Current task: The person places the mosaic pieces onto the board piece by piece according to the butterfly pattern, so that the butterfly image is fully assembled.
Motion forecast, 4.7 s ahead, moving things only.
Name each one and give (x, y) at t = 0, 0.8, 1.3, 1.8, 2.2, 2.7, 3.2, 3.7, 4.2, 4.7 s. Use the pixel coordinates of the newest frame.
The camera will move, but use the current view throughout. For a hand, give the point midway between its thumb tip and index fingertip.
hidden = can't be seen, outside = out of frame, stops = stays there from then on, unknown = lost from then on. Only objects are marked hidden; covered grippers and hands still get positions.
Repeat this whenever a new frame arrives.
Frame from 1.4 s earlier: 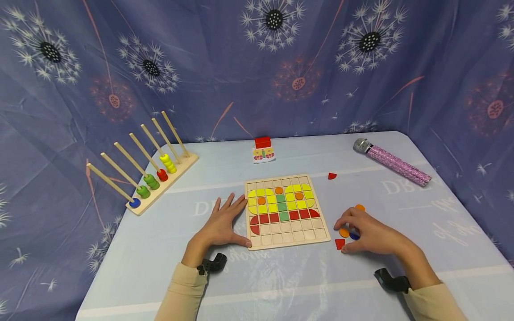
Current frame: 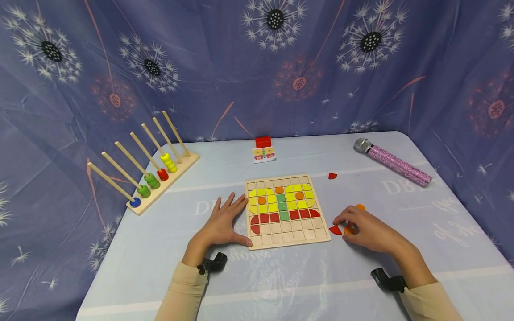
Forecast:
orange round mosaic piece: (349, 231) (342, 220) (305, 221) (275, 228) (265, 229) stops
right hand: (342, 234) (342, 225) (305, 225) (274, 233) (265, 232) (278, 230) (322, 221) (354, 217) (348, 226) (339, 229)

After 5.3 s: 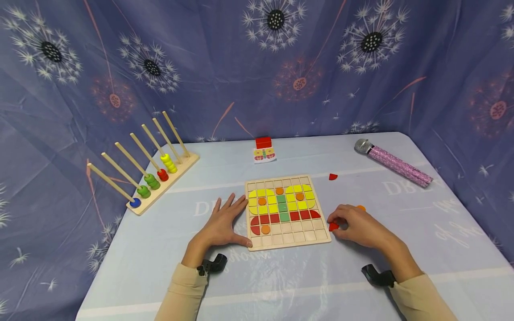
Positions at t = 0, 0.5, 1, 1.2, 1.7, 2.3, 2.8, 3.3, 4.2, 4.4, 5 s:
red quarter-circle mosaic piece: (333, 226) (313, 222) (283, 227) (275, 229) stops
blue semicircle mosaic piece: (359, 239) (359, 239) (359, 239) (359, 239) (359, 239) (359, 239) (359, 239) (359, 239) (354, 237) (347, 231) (313, 227)
right hand: (333, 229) (311, 226) (281, 231) (274, 231) (273, 230) (304, 203) (342, 190) (358, 208) (360, 243) (351, 238) (317, 231)

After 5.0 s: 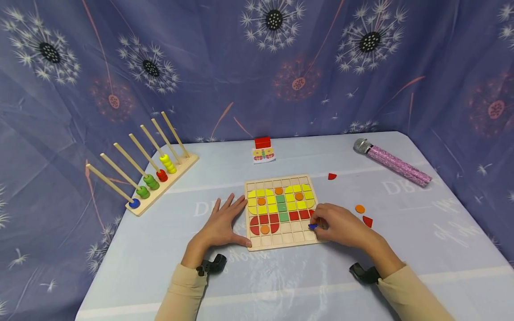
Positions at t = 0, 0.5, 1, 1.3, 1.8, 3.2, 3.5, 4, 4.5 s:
blue semicircle mosaic piece: (312, 226) (289, 226) (285, 223) stops
red quarter-circle mosaic piece: (332, 176) (332, 176) (332, 176) (332, 176) (331, 176) (326, 189) (314, 202) (298, 221) (296, 224)
right hand: (316, 231) (292, 229) (287, 228) (297, 218) (336, 178) (327, 193) (314, 207) (297, 227) (296, 230)

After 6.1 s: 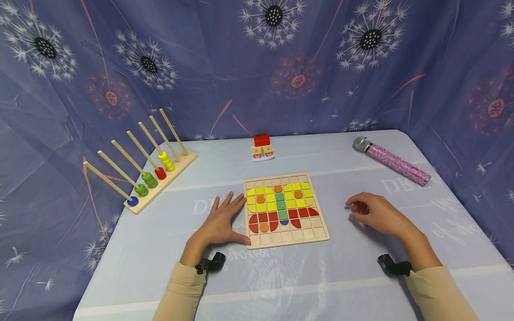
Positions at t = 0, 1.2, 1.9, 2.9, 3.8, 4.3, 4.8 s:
orange round mosaic piece: hidden (344, 208) (320, 217) (306, 223) stops
right hand: (350, 213) (349, 212) (322, 222) (344, 219) (361, 220) (362, 220) (349, 221)

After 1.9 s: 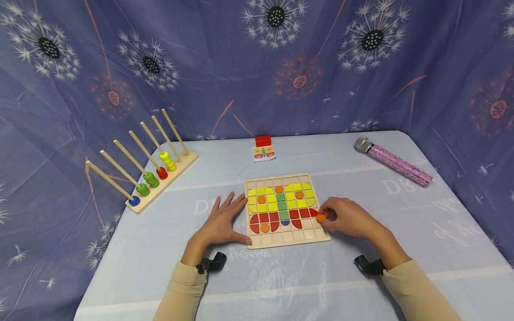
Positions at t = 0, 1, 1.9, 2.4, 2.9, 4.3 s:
orange round mosaic piece: (321, 218) (307, 223) stops
red quarter-circle mosaic piece: hidden hidden (360, 219) (360, 216) (350, 217) (316, 222)
right hand: (323, 222) (345, 219) (363, 220) (363, 220) (350, 222) (320, 225)

